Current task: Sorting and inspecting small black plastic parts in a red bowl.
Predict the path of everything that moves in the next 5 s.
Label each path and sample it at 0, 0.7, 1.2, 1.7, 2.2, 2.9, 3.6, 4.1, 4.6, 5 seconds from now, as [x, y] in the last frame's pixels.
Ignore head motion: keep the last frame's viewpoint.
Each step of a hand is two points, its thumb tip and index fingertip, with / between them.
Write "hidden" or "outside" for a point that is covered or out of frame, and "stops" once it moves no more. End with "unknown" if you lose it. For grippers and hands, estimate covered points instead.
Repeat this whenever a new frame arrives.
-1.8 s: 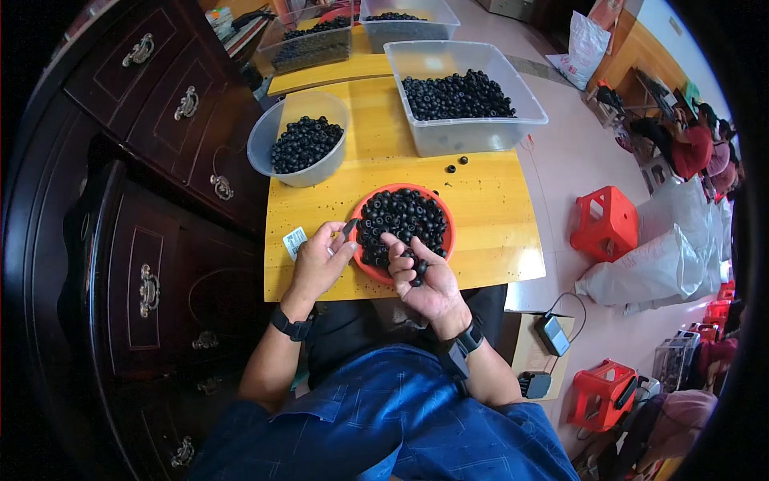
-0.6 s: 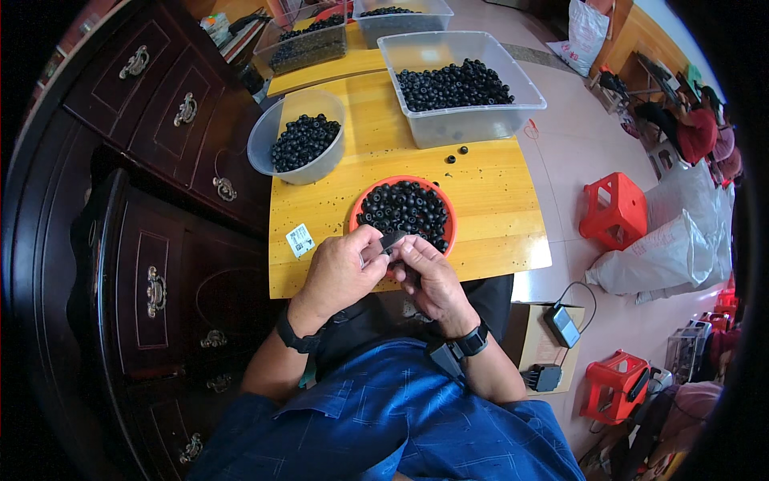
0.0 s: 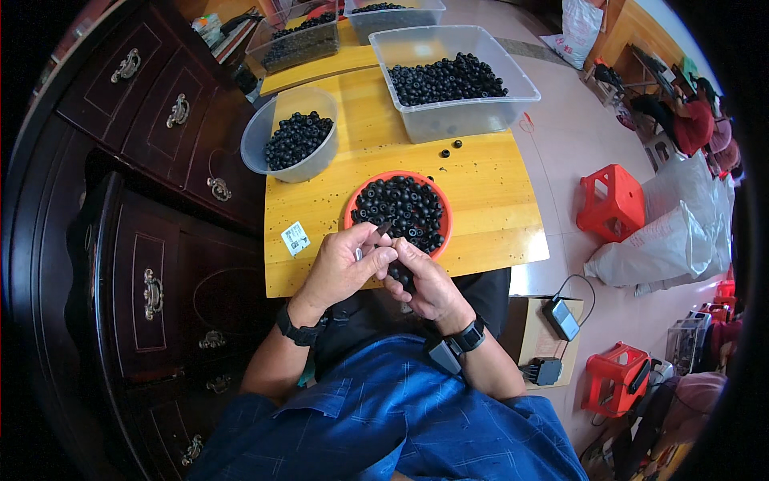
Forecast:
small metal trimming knife: [381, 231] [367, 232] [364, 230] [396, 245] [398, 247] [381, 234] [291, 144] [418, 255] [409, 244] [402, 250]
handful of black plastic parts: [401, 275] [403, 268] [404, 270] [410, 279] [410, 278] [412, 273] [418, 264] [422, 270] stops
left hand: [393, 252]/[388, 252] [389, 252]/[393, 245] [384, 245]/[390, 241] [410, 267]/[380, 253] [412, 263]/[381, 256] [400, 255]/[401, 252] [316, 150]/[306, 137] [409, 266]/[412, 245] [406, 254]/[403, 239] [407, 252]/[413, 235]
right hand: [402, 239]/[385, 253] [407, 233]/[390, 248] [408, 240]/[394, 253] [409, 241]/[388, 248] [407, 243]/[397, 252] [413, 239]/[400, 254] [432, 228]/[404, 232] [431, 227]/[399, 219] [418, 241]/[404, 237] [422, 238]/[411, 244]

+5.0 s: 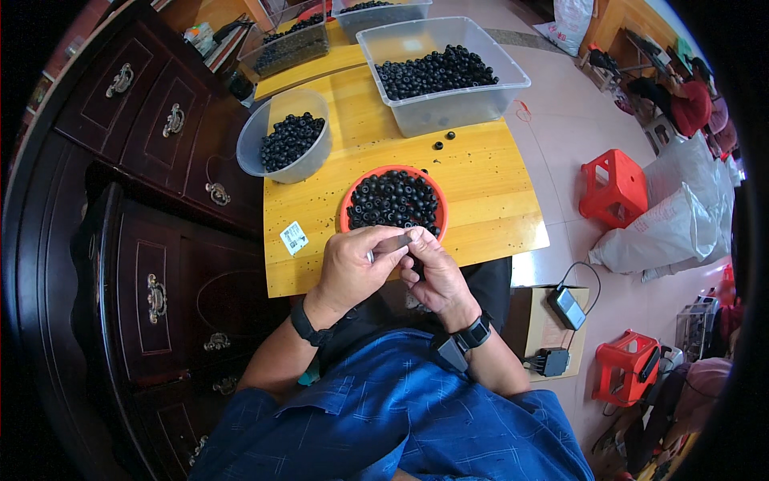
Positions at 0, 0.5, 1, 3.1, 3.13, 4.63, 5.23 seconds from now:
small metal trimming knife: [396, 243] [387, 254] [367, 246] [376, 248] [376, 248] [387, 241] [390, 242]
handful of black plastic parts: [417, 267] [413, 262] [410, 264] [401, 275] [402, 273] [411, 273] [413, 273]
left hand: [401, 245]/[406, 228] [401, 248]/[400, 234] [391, 245]/[397, 239] [386, 267]/[375, 256] [386, 267]/[375, 256] [397, 260]/[375, 250] [399, 256]/[374, 252]
right hand: [416, 230]/[405, 237] [420, 230]/[405, 234] [414, 236]/[404, 240] [392, 249]/[387, 258] [393, 246]/[389, 256] [405, 240]/[395, 241] [405, 239]/[399, 241]

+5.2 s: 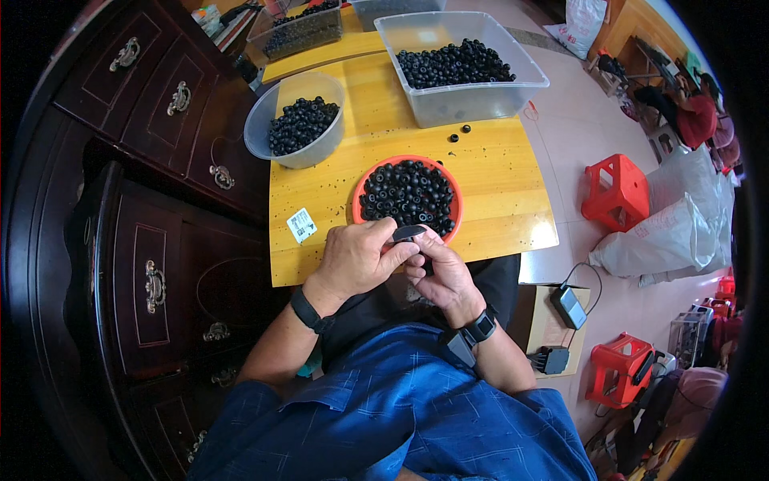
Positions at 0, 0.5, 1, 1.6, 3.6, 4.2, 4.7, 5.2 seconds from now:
small metal trimming knife: [406, 233] [404, 226] [321, 132] [407, 241] [413, 246] [404, 234] [367, 190] [426, 247]
left hand: [415, 248]/[389, 243] [410, 244]/[400, 230] [337, 157]/[323, 139] [410, 253]/[409, 232] [419, 259]/[391, 255] [405, 249]/[396, 239] [370, 214]/[364, 192] [422, 261]/[420, 244]
right hand: [420, 231]/[413, 233] [421, 230]/[415, 236] [423, 227]/[400, 229] [430, 220]/[397, 222] [420, 236]/[419, 239] [415, 230]/[411, 240] [434, 217]/[407, 220] [437, 220]/[407, 222]

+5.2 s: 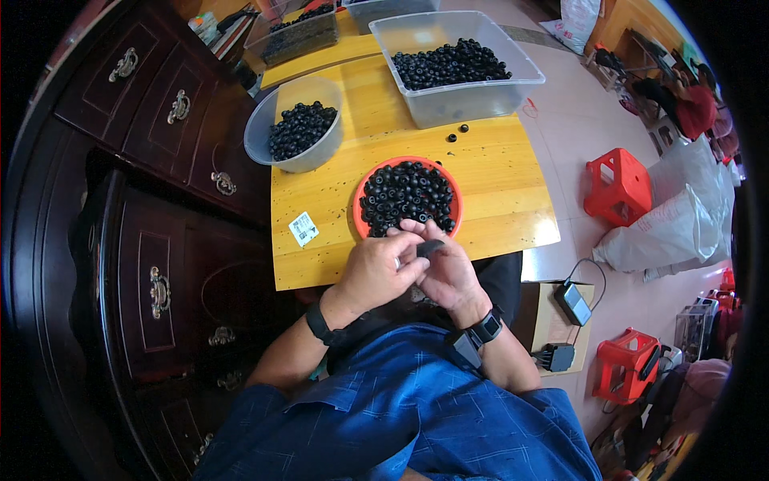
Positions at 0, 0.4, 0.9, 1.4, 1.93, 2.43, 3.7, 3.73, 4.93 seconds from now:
small metal trimming knife: [427, 248] [413, 236] [397, 231] [408, 236] [411, 238] [407, 239] [342, 182] [345, 190] [366, 214]
handful of black plastic parts: [420, 261] [416, 255] [412, 248] [414, 244] [414, 244] [414, 243] hidden hidden hidden
left hand: [423, 261]/[421, 245] [411, 253]/[411, 241] [404, 248]/[409, 243] [423, 256]/[398, 243] [423, 254]/[396, 246] [420, 254]/[399, 247] [352, 198]/[336, 185] [355, 204]/[339, 191] [372, 231]/[358, 228]
right hand: [438, 221]/[407, 223] [420, 236]/[414, 239] [423, 238]/[419, 242] [426, 234]/[418, 237] [422, 236]/[417, 238] [426, 236]/[422, 240] [441, 229]/[453, 202] [438, 227]/[451, 199] [392, 219]/[401, 187]

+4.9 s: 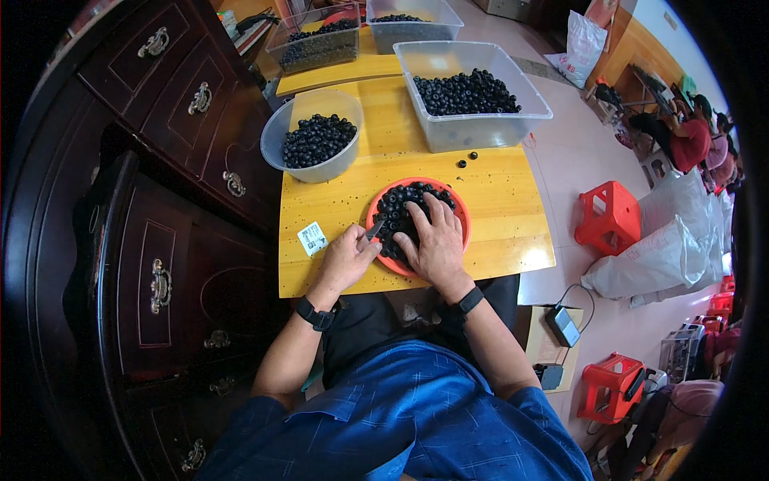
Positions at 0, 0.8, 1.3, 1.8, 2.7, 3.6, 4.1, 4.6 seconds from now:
small metal trimming knife: [374, 230] [372, 231] [374, 230] [377, 233] [373, 235] [356, 227] [370, 222] [376, 223]
handful of black plastic parts: hidden hidden hidden [432, 213] [427, 248] [425, 249] [421, 245] [418, 247]
left hand: [378, 246]/[364, 242] [377, 246]/[365, 244] [377, 246]/[365, 245] [380, 249]/[367, 245] [377, 252]/[366, 245] [363, 246]/[355, 236] [377, 242]/[371, 230] [384, 242]/[380, 232]
right hand: [400, 236]/[411, 206] [401, 236]/[410, 217] [403, 227]/[416, 218] [416, 206]/[425, 205] [435, 220]/[410, 218] [434, 223]/[414, 220] [436, 218]/[410, 215] [428, 222]/[406, 217]

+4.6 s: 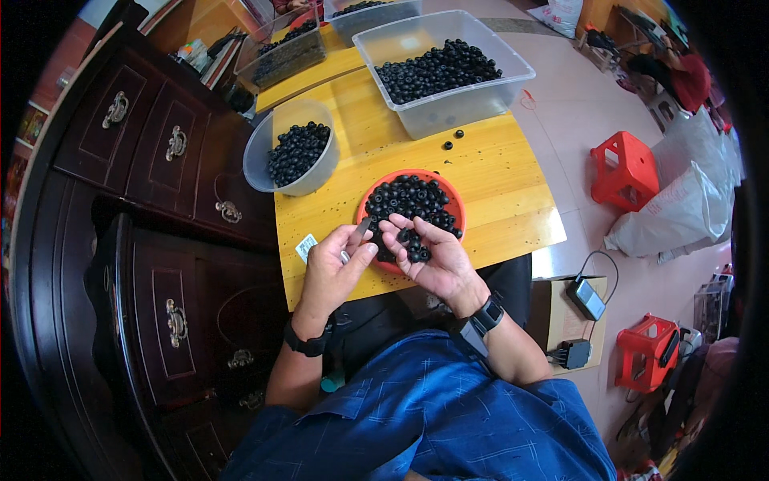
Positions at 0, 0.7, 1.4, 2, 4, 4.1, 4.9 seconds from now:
small metal trimming knife: [362, 228] [398, 242] [378, 223] [410, 237] [418, 254] [423, 254] [417, 247]
handful of black plastic parts: [412, 244] [412, 258] [431, 260] [434, 263] [427, 278] [428, 279] [441, 274]
left hand: [373, 247]/[369, 236] [395, 253]/[397, 233] [394, 242]/[391, 229] [423, 255]/[397, 249] [416, 267]/[417, 250] [418, 265]/[418, 250] [419, 261]/[426, 239]
right hand: [418, 217]/[395, 216] [413, 228]/[394, 233] [428, 234]/[415, 238] [429, 235]/[422, 237] [427, 242]/[405, 251] [426, 241]/[408, 247] [428, 243]/[421, 240]

